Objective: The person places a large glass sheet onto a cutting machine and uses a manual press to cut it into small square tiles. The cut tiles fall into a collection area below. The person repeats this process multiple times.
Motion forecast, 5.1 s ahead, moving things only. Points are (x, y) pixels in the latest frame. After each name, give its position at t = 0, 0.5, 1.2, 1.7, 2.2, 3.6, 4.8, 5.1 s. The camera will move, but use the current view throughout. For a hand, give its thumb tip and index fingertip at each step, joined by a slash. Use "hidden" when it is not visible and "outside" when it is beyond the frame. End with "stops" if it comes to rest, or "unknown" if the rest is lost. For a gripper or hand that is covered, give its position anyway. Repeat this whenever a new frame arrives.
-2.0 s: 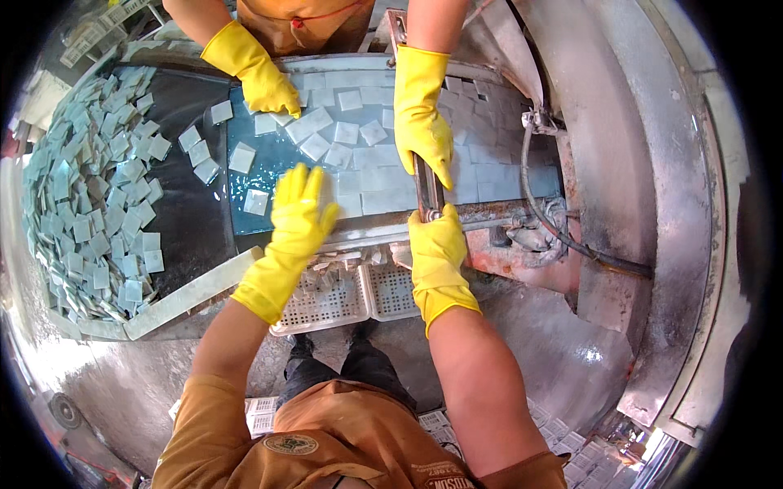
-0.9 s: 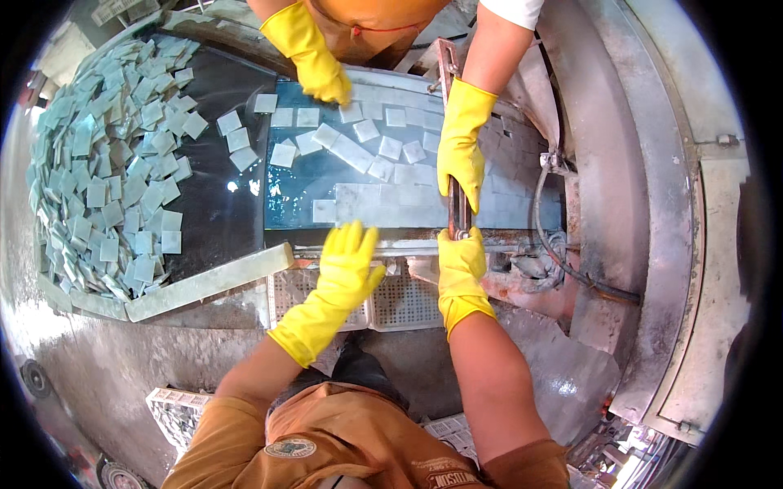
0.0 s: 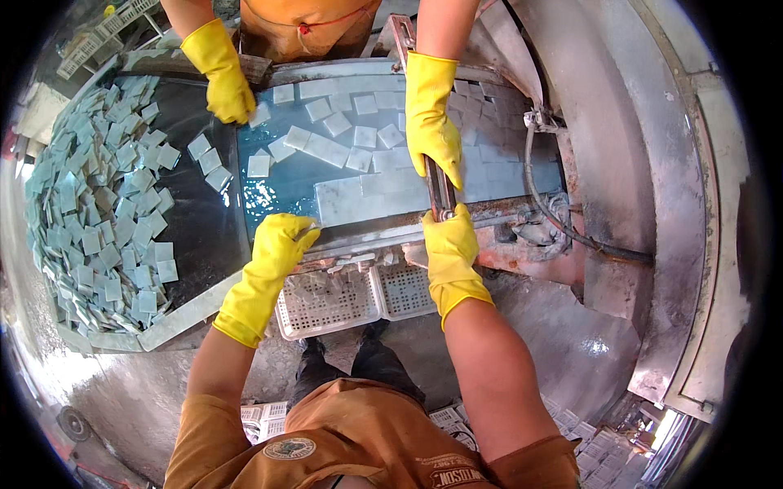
small square glass tile: (258, 165) (258, 165) (297, 188) hidden hidden hidden hidden hidden
small square glass tile: (219, 178) (219, 178) (298, 205) (308, 199) (308, 200) (311, 210) (288, 223) (288, 223)
left hand: (316, 231)/(313, 224) (220, 179)/(202, 158) (301, 218)/(276, 178) (314, 228)/(309, 207) (296, 187)/(279, 163) (310, 224)/(299, 175) (396, 265)/(380, 221) (363, 306)/(345, 276)
right hand: (428, 213)/(453, 212) (429, 211)/(450, 210) (427, 214)/(449, 212) (427, 214)/(451, 211) (426, 213)/(449, 212) (428, 210)/(449, 210) (428, 204)/(448, 206) (419, 200)/(440, 197)

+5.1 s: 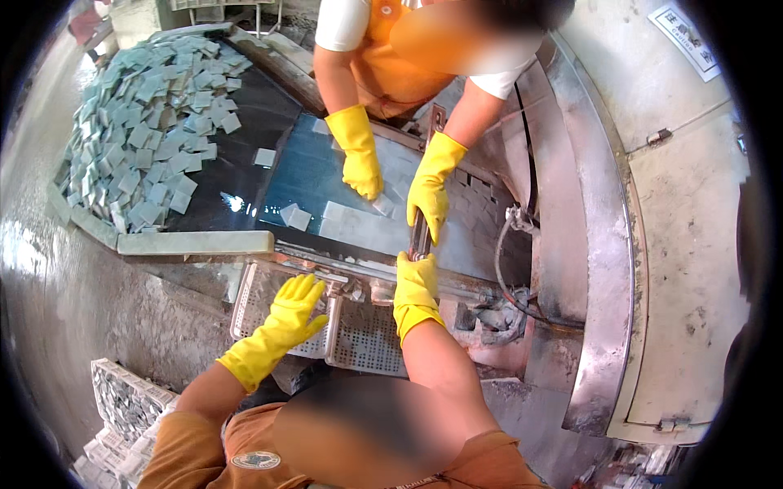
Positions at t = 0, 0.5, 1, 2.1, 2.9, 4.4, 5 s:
small square glass tile: (297, 218) (297, 218) (321, 224) (352, 220) (352, 220) hidden hidden
left hand: (324, 317)/(322, 283) (262, 227)/(260, 199) (317, 237)/(321, 217) (264, 201)/(263, 177) (257, 183)/(243, 153) (365, 202)/(369, 172) (381, 213)/(395, 191)
right hand: (403, 252)/(420, 258) (409, 263)/(431, 264) (410, 268)/(431, 271) (415, 269)/(432, 270) (418, 272)/(437, 274) (404, 270)/(427, 270) (402, 268)/(423, 271)

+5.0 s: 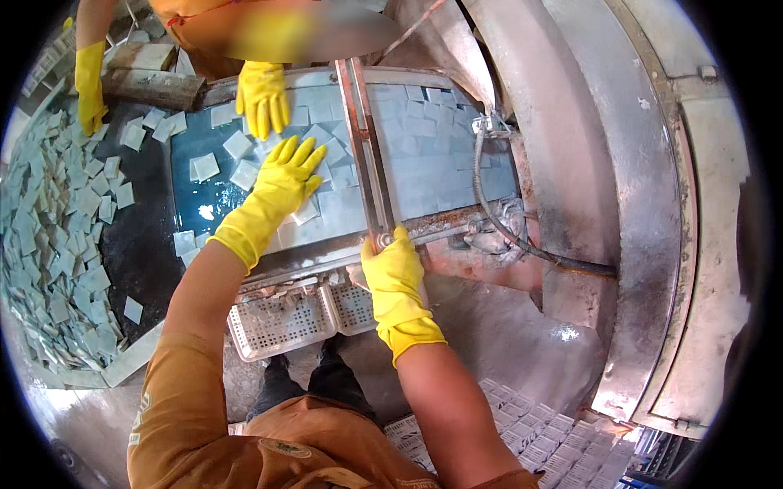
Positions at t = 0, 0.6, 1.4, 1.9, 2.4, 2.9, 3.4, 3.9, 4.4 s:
small square glass tile: (305, 211) (305, 211) (305, 211) (305, 211) (317, 223) (326, 232) (302, 232) hidden hidden
left hand: (317, 179)/(322, 147) (325, 173)/(332, 142) (312, 171)/(286, 134) (344, 173)/(333, 134) (342, 220)/(345, 200) (312, 221)/(308, 201) (260, 219)/(264, 201) (282, 248)/(285, 222) (287, 174)/(292, 150)

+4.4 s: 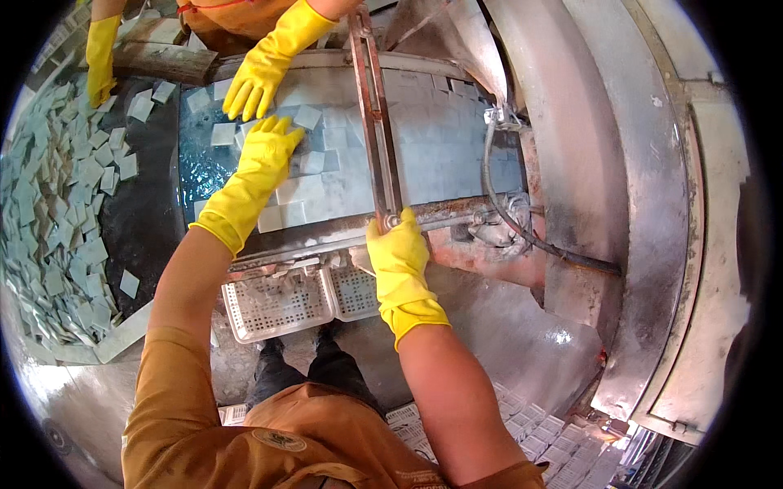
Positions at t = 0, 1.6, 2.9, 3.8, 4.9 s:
left hand: (293, 154)/(300, 130) (279, 211)/(270, 170) (276, 206)/(271, 168) (318, 211)/(304, 171) (309, 155)/(315, 120)

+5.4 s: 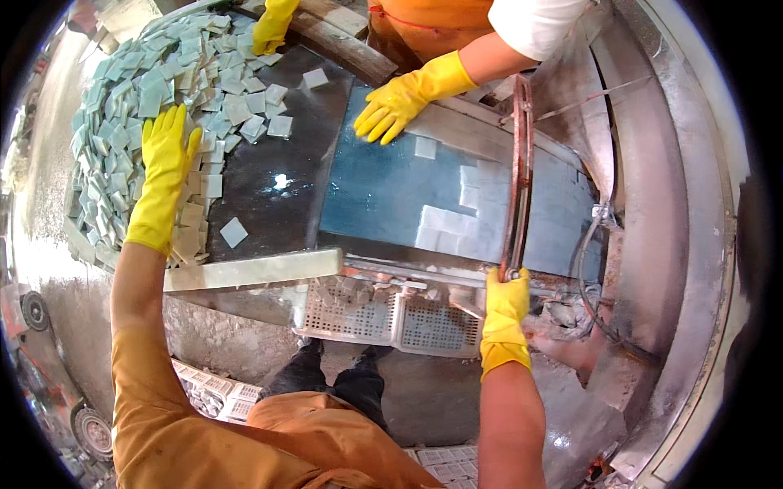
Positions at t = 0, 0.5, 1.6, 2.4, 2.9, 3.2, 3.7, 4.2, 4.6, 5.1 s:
left hand: (196, 130)/(184, 105) (314, 204)/(311, 167) (309, 218)/(326, 186) (294, 166)/(294, 136) (354, 181)/(363, 148) (375, 209)/(374, 169) (341, 223)/(363, 216) (411, 211)/(425, 195) (399, 230)/(422, 197) (488, 212)/(489, 176)

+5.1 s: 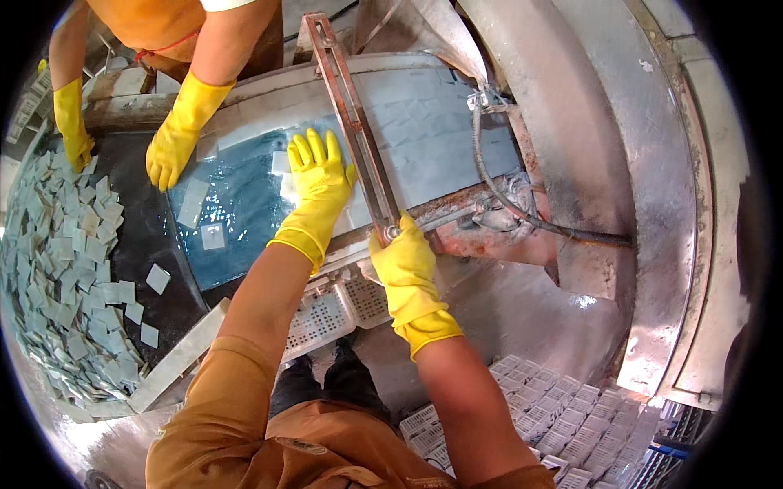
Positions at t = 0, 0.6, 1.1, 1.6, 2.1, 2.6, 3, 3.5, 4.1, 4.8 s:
left hand: (350, 166)/(329, 132) (303, 191)/(290, 162) (306, 176)/(301, 161) (314, 249)/(319, 219) (224, 261)/(214, 236) (340, 224)/(346, 196) (339, 228)/(346, 191) (352, 201)/(355, 187) (366, 278)/(367, 261) (350, 231)/(326, 189)

